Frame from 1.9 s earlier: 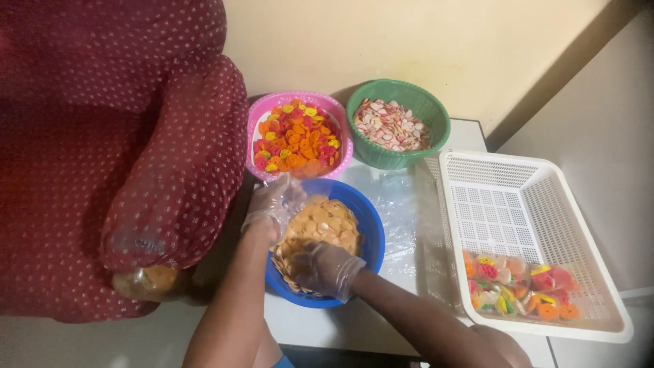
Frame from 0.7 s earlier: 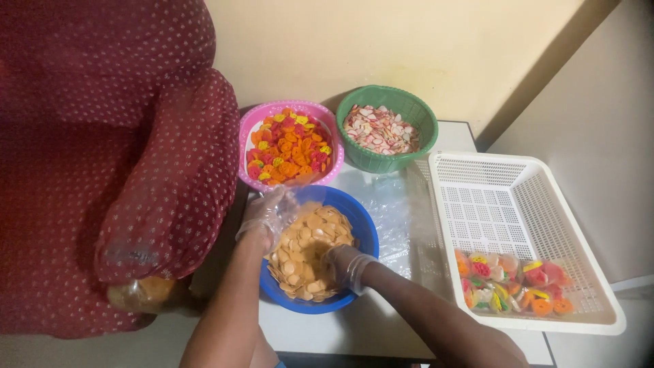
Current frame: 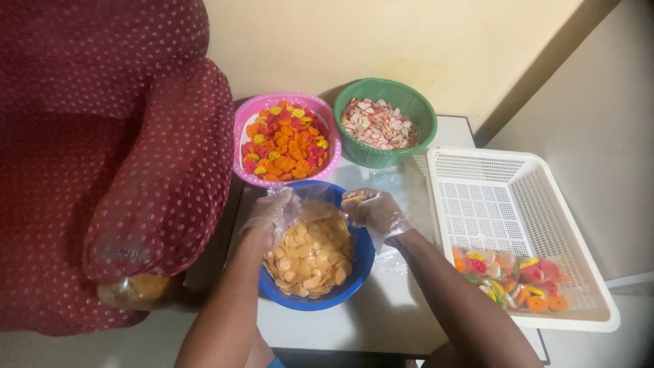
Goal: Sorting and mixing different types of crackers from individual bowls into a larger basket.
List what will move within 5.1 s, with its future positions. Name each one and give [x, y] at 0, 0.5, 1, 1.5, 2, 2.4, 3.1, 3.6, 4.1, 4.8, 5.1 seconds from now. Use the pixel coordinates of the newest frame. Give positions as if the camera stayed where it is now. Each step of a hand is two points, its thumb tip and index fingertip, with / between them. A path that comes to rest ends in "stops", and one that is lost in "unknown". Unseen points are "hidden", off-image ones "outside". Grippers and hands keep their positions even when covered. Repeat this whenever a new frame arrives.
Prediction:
small clear plastic bag: [307, 202] [317, 210] [319, 219] [322, 222] [320, 212] [302, 205] [299, 205] [297, 202] [297, 204] [304, 204] [315, 210]
handful of tan crackers: [355, 199] [345, 209] hidden hidden hidden hidden hidden hidden hidden hidden hidden
handful of tan crackers: hidden hidden hidden hidden hidden hidden hidden hidden [329, 218] [358, 188] [349, 197]
left hand: [291, 188]/[292, 193] [307, 193]/[308, 199] [322, 204]/[315, 211] [319, 214]/[312, 217] [312, 200]/[307, 207] [295, 189]/[298, 192] [289, 189]/[292, 192] [284, 190]/[288, 195] [284, 188]/[286, 192] [287, 193]/[289, 196] [299, 200]/[302, 204]
right hand: [350, 210]/[341, 193] [346, 217]/[340, 204] [344, 224]/[339, 209] [341, 221]/[333, 213] [347, 193]/[345, 190] [345, 221]/[340, 221] [326, 265]/[330, 261] [332, 258]/[341, 257] [330, 229]/[322, 217] [362, 185]/[363, 179] [357, 200]/[357, 182]

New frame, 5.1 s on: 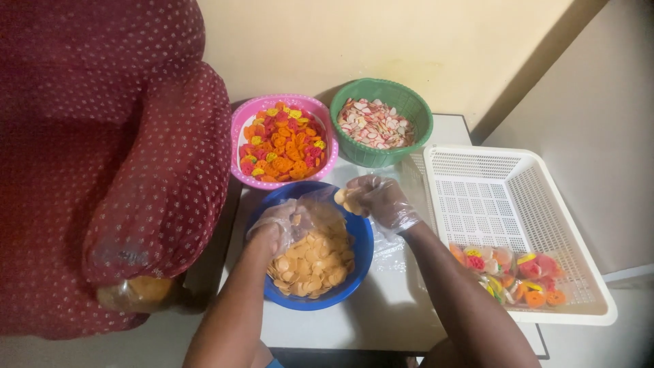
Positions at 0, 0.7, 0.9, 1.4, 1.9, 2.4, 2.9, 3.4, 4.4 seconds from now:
small clear plastic bag: [312, 212] [320, 217] [321, 217] [317, 218] [318, 223] [321, 218] [311, 211] [307, 207] [301, 211]
handful of tan crackers: [344, 198] [337, 209] [328, 215] hidden hidden hidden hidden hidden hidden
left hand: [296, 203]/[298, 206] [312, 204]/[307, 210] [308, 203]/[301, 208] [319, 203]/[313, 212] [320, 202]/[316, 211] [314, 203]/[312, 210] [305, 199]/[305, 205] [299, 196]/[300, 202] [293, 190]/[299, 196]
right hand: [353, 201]/[352, 183] [345, 209]/[338, 191] [343, 205]/[338, 186] [335, 219]/[325, 194] [328, 212]/[314, 189] [340, 193]/[328, 180] [341, 203]/[339, 199] [324, 257]/[316, 231] [337, 262]/[343, 262]

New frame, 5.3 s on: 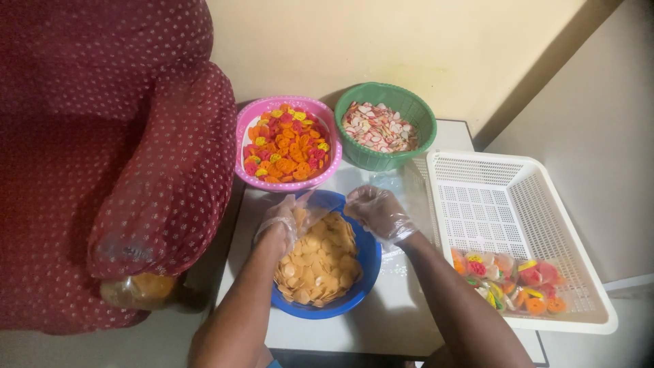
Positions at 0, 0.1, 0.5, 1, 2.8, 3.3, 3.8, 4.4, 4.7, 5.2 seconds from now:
small clear plastic bag: [309, 212] [310, 211] [324, 223] [327, 225] [308, 212] [309, 210] [308, 210] [307, 211] [313, 214] [322, 220]
handful of tan crackers: [350, 205] [354, 204] [336, 218] hidden hidden hidden hidden hidden hidden hidden
handful of tan crackers: hidden hidden hidden hidden hidden hidden hidden [346, 209] [355, 196] [350, 203]
left hand: [295, 192]/[305, 202] [297, 194]/[307, 204] [318, 215]/[314, 223] [321, 240]/[316, 224] [293, 190]/[301, 200] [290, 190]/[299, 203] [291, 190]/[297, 203] [289, 189]/[298, 204] [298, 194]/[307, 210] [302, 205]/[312, 222]
right hand: [348, 204]/[348, 202] [351, 200]/[350, 199] [339, 206]/[341, 191] [345, 209]/[342, 198] [335, 266]/[341, 269] [341, 267]/[345, 269] [350, 261]/[352, 260] [342, 216]/[340, 216] [351, 201]/[346, 199] [339, 204]/[333, 196]

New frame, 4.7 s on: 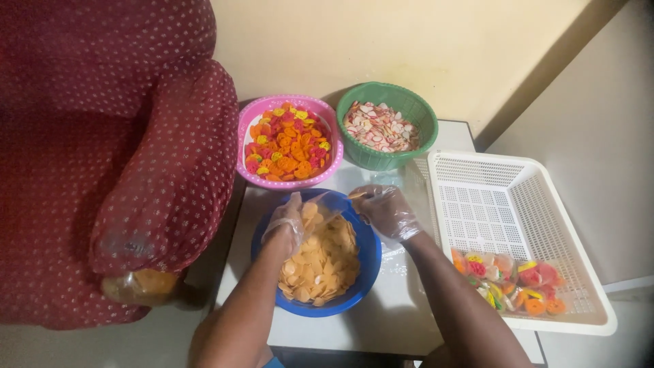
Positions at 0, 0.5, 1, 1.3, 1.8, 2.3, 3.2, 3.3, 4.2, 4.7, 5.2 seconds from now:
small clear plastic bag: [315, 213] [324, 219] [323, 219] [327, 225] [307, 211] [309, 210] [305, 210] [305, 209] [317, 211] [340, 221] [333, 218]
handful of tan crackers: hidden hidden hidden hidden hidden hidden hidden hidden [362, 196] [357, 211] hidden
left hand: [300, 193]/[309, 209] [304, 204]/[314, 221] [292, 243]/[307, 238] [317, 249]/[323, 228] [321, 200]/[321, 203] [290, 185]/[307, 191] [277, 188]/[298, 200] [278, 188]/[297, 199] [292, 191]/[310, 206] [314, 196]/[323, 215] [316, 192]/[326, 207]
right hand: [353, 200]/[348, 198] [341, 203]/[335, 195] [341, 209]/[343, 186] [344, 208]/[338, 202] [366, 184]/[359, 180] [302, 289]/[300, 256] [331, 284]/[335, 278] [329, 280]/[338, 276] [354, 203]/[351, 198] [355, 212]/[346, 198] [381, 180]/[372, 178]

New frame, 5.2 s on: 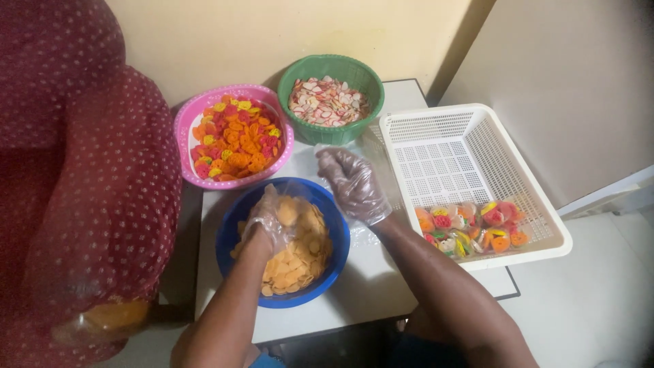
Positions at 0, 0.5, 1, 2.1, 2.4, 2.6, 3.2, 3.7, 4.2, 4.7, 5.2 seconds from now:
small clear plastic bag: [290, 206] [268, 203] [274, 205] [276, 204] [272, 202] [271, 204] [282, 210] [286, 211] stops
handful of tan crackers: hidden hidden hidden hidden [304, 214] [312, 194] [304, 184] [303, 188] hidden hidden hidden
left hand: [266, 184]/[281, 196] [252, 222]/[271, 202] [256, 189]/[263, 201] [252, 187]/[266, 195] [250, 183]/[267, 192] [254, 185]/[271, 194] [266, 189]/[271, 201] [271, 194]/[280, 210] [278, 193]/[292, 212] [282, 192]/[300, 212] [276, 175]/[300, 187]
right hand: [320, 159]/[313, 158] [324, 239]/[325, 231] [300, 261]/[306, 250] [307, 248]/[314, 248] [307, 229]/[308, 226] [304, 198]/[303, 189] [285, 184]/[286, 171] [290, 194]/[282, 180] [291, 194]/[284, 186] [287, 198]/[279, 192] [289, 204]/[280, 198]

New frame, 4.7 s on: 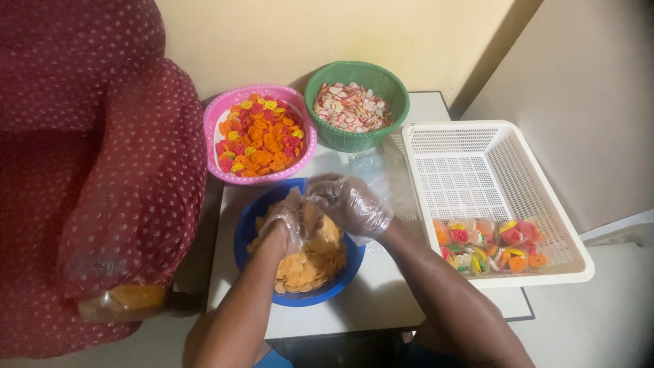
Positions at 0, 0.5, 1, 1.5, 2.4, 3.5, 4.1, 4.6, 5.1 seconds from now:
small clear plastic bag: [310, 215] [310, 213] [308, 213] [311, 215] [304, 203] [296, 197] [288, 194] stops
left hand: [304, 190]/[319, 211] [303, 172]/[326, 186] [293, 170]/[310, 197] [297, 165]/[315, 192] [294, 172]/[321, 189] [275, 179]/[294, 187] [259, 175]/[285, 190] [258, 178]/[283, 190] [264, 173]/[287, 186]
right hand: [313, 195]/[305, 189] [314, 202]/[305, 195] [316, 206]/[307, 203] [319, 200]/[308, 192] [318, 209]/[316, 201] [325, 180]/[319, 169] [307, 215]/[306, 199] [315, 216]/[320, 210] [331, 230]/[332, 232]

